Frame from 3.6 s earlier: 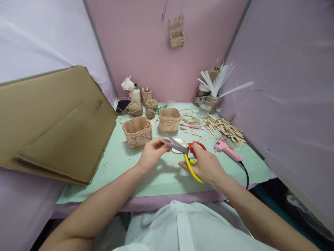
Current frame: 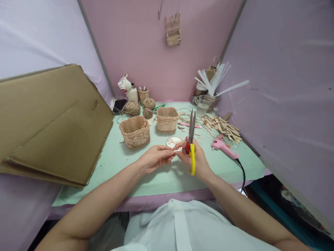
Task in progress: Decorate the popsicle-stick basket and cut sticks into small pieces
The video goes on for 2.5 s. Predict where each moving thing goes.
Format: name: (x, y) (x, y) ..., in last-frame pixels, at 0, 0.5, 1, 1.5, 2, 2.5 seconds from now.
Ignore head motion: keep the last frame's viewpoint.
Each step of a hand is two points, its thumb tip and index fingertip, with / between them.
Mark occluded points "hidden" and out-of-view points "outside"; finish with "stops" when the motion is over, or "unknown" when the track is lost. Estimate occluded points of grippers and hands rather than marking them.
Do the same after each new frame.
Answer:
scissors with yellow and red handles: (192, 142) (185, 144) (180, 150) (180, 150) (182, 148) (191, 143)
small wooden stick piece: (175, 151) (170, 147) (166, 145) (166, 145) (171, 144) (176, 154)
left hand: (176, 152)/(175, 153) (172, 145)/(171, 146) (166, 141)/(165, 141) (168, 142)/(167, 141) (170, 143)/(169, 143) (177, 154)/(177, 157)
right hand: (176, 151)/(186, 148) (177, 154)/(185, 150) (178, 159)/(184, 153) (176, 159)/(185, 154) (178, 157)/(189, 157) (178, 153)/(185, 150)

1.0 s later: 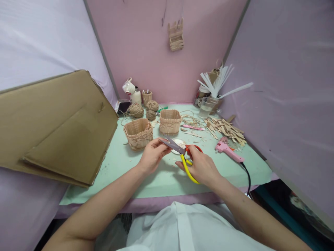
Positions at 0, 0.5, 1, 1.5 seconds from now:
scissors with yellow and red handles: (183, 152) (183, 152) (185, 150) (194, 145)
small wooden stick piece: (169, 147) (169, 147) (174, 146) (179, 156)
left hand: (169, 144)/(168, 143) (171, 144)/(170, 143) (173, 145)/(172, 145) (180, 156)/(180, 159)

